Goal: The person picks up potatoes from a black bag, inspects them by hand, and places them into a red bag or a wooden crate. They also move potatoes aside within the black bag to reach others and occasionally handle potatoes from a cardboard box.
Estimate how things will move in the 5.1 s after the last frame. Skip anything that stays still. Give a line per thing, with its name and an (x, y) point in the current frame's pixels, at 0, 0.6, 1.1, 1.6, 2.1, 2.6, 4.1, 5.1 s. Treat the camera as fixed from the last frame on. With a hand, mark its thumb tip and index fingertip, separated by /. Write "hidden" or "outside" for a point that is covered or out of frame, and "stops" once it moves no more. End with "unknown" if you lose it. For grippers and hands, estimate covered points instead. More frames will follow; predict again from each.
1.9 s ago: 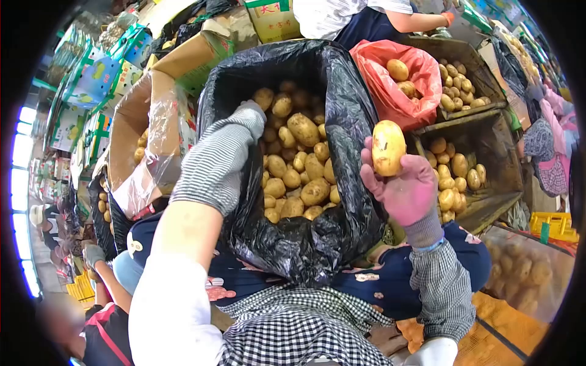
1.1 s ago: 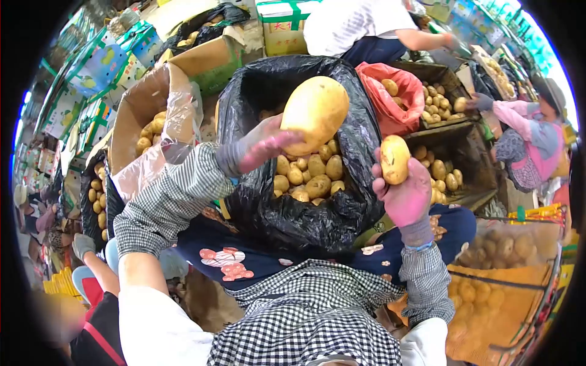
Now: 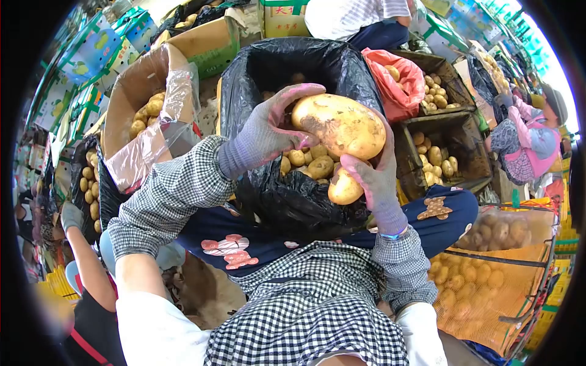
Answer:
small oval potato: (346, 185) (349, 173) (401, 141) (441, 99) (445, 120) (414, 139) (363, 159) (368, 161)
large long potato with dark patches: (339, 126) (348, 113) (399, 96) hidden hidden hidden hidden hidden
medium pale potato: hidden hidden hidden hidden hidden hidden (345, 123) (353, 131)
left hand: (316, 142)/(321, 87) (302, 93)/(306, 88) (191, 65)/(190, 58) (208, 64)/(211, 65) (296, 130)/(294, 120) (292, 126)/(286, 123) (338, 115)/(337, 109) (351, 128)/(347, 109)
right hand: (343, 160)/(370, 113) (357, 142)/(369, 115) (416, 114)/(398, 106) (442, 93)/(435, 89) (442, 107)/(430, 105) (420, 120)/(403, 117) (350, 144)/(350, 113) (369, 126)/(356, 117)

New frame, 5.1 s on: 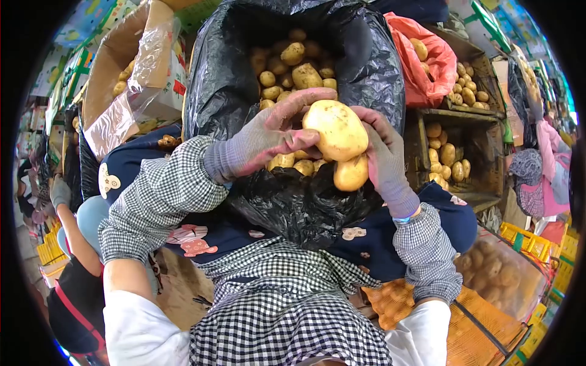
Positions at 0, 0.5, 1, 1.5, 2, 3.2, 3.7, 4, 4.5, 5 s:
small oval potato: (351, 172) (351, 174) (354, 186) (357, 195) outside hidden hidden hidden hidden hidden
medium pale potato: (335, 130) (345, 125) (347, 133) (345, 137) outside hidden hidden hidden hidden hidden
large round potato: (307, 145) (307, 145) (307, 145) (307, 145) (307, 145) (307, 145) (307, 145) (309, 142) (313, 135) (319, 125)
left hand: (321, 136)/(332, 95) (329, 152)/(333, 94) (325, 159)/(328, 134) (322, 145)/(325, 121) (273, 86)/(286, 76) (249, 95)/(261, 77) (250, 86)/(255, 60) (320, 158)/(311, 147) (324, 143)/(312, 126) (312, 131)/(316, 102)
right hand: (363, 124)/(348, 104) (340, 153)/(360, 99) (344, 165)/(353, 109) (353, 163)/(346, 116) outside (385, 180)/(386, 150) (368, 187)/(372, 167) (384, 168)/(388, 148) (392, 149)/(392, 132) (335, 172)/(357, 106)

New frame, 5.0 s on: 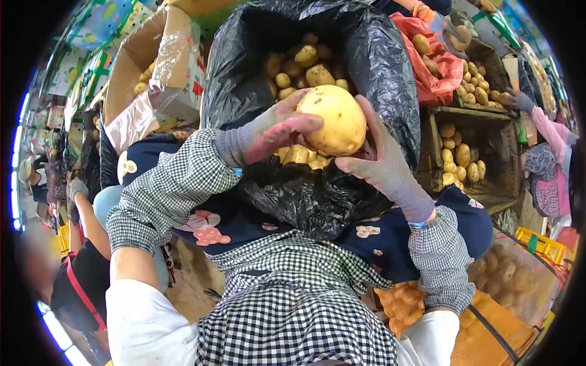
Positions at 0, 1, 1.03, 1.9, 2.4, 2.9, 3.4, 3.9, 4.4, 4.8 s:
large round potato: (331, 121) (329, 122) (331, 124) (336, 129) (346, 131) (345, 131) (323, 123) (330, 129) (333, 140) (316, 136)
left hand: (318, 118)/(325, 96) (315, 139)/(328, 91) (321, 144)/(329, 90) (326, 156)/(329, 96) (300, 108)/(321, 94) (300, 121)/(316, 95) (291, 101)/(322, 116) (296, 111)/(321, 114) (301, 119)/(327, 122) (290, 100)/(335, 123)
right hand: (342, 158)/(363, 99) (343, 158)/(353, 103) (342, 155)/(353, 103) (333, 162)/(350, 100) (357, 159)/(351, 106) (368, 150)/(350, 111) (340, 130)/(343, 103) (335, 133)/(343, 108) (361, 114)/(351, 111) (392, 112)/(373, 85)

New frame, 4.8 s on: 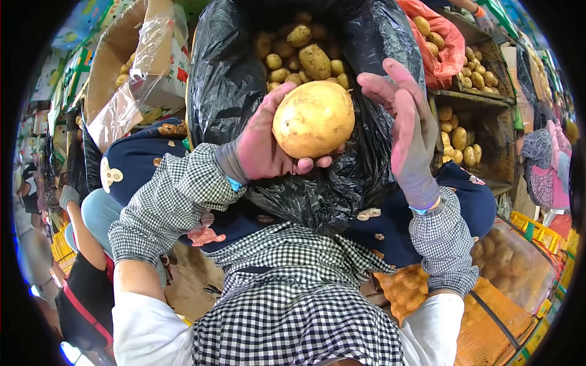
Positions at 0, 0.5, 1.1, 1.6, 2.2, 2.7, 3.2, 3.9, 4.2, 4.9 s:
large round potato: (313, 120) (322, 123) (326, 137) (340, 106) (345, 112) (349, 122) (373, 119) (363, 117) (339, 116) (442, 50)
left hand: (286, 81)/(338, 107) (300, 90)/(344, 117) (307, 103)/(342, 128) (331, 135)/(324, 75) (321, 111)/(326, 71) (317, 96)/(326, 90) (319, 103)/(336, 98) (335, 148)/(332, 111) (337, 156)/(323, 80) (302, 115)/(296, 72)
right hand: (408, 97)/(383, 66) (345, 122)/(344, 77) (354, 104)/(353, 93) (340, 139)/(353, 83) (332, 148)/(368, 80) (384, 114)/(352, 99) (404, 104)/(358, 105) (403, 100)/(354, 100) (378, 103)/(340, 96) (439, 50)/(453, 42)

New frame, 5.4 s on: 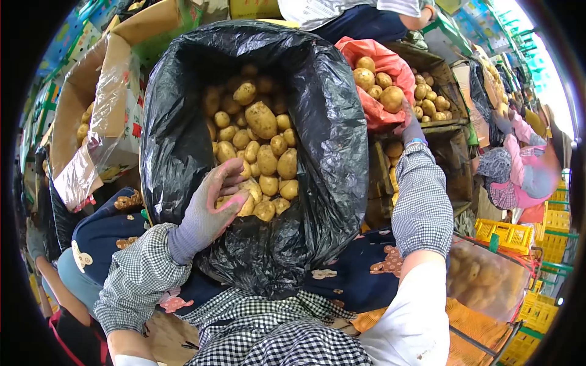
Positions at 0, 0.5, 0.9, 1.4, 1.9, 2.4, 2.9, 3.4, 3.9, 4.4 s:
oval potato with brown scars: (383, 81) (383, 81) (389, 68) (480, 206) hidden hidden hidden hidden hidden hidden
speckled oval potato: hidden hidden hidden hidden hidden (242, 203) (242, 203) (237, 207) (267, 184) (263, 203)
left hand: (240, 196)/(238, 162) (242, 192)/(243, 163) (238, 193)/(239, 168) (219, 206)/(237, 173) (220, 198)/(242, 168) (208, 143)/(213, 124) (230, 192)/(230, 175) (238, 208)/(240, 189) (257, 204)/(266, 150) (255, 197)/(263, 168)
right hand: (397, 124)/(404, 102) (400, 78)/(402, 67) (390, 73)/(385, 65) (470, 233)/(502, 183) unknown

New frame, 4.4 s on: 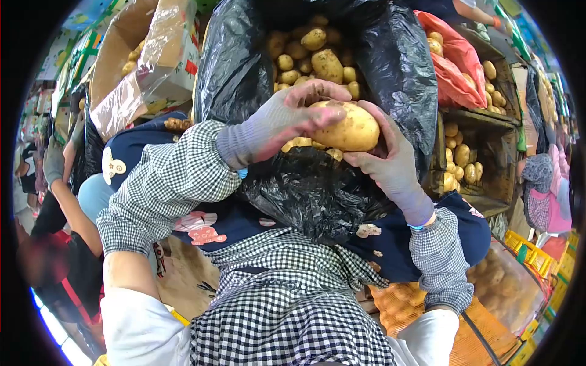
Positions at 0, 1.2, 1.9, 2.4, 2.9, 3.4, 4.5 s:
speckled oval potato: (343, 126) (358, 110) (360, 120) (361, 126) (491, 91) hidden hidden
left hand: (340, 115)/(344, 95) (323, 96)/(344, 80) (340, 136)/(350, 89) (331, 145)/(346, 126) (322, 76)/(327, 67) (265, 91)/(254, 81) (351, 119)/(354, 99)
right hand: (347, 158)/(361, 105) (368, 147)/(385, 90) (362, 150)/(369, 100) (362, 158)/(373, 104) (498, 103)/(485, 90) (503, 82)/(498, 77) (372, 136)/(365, 113)

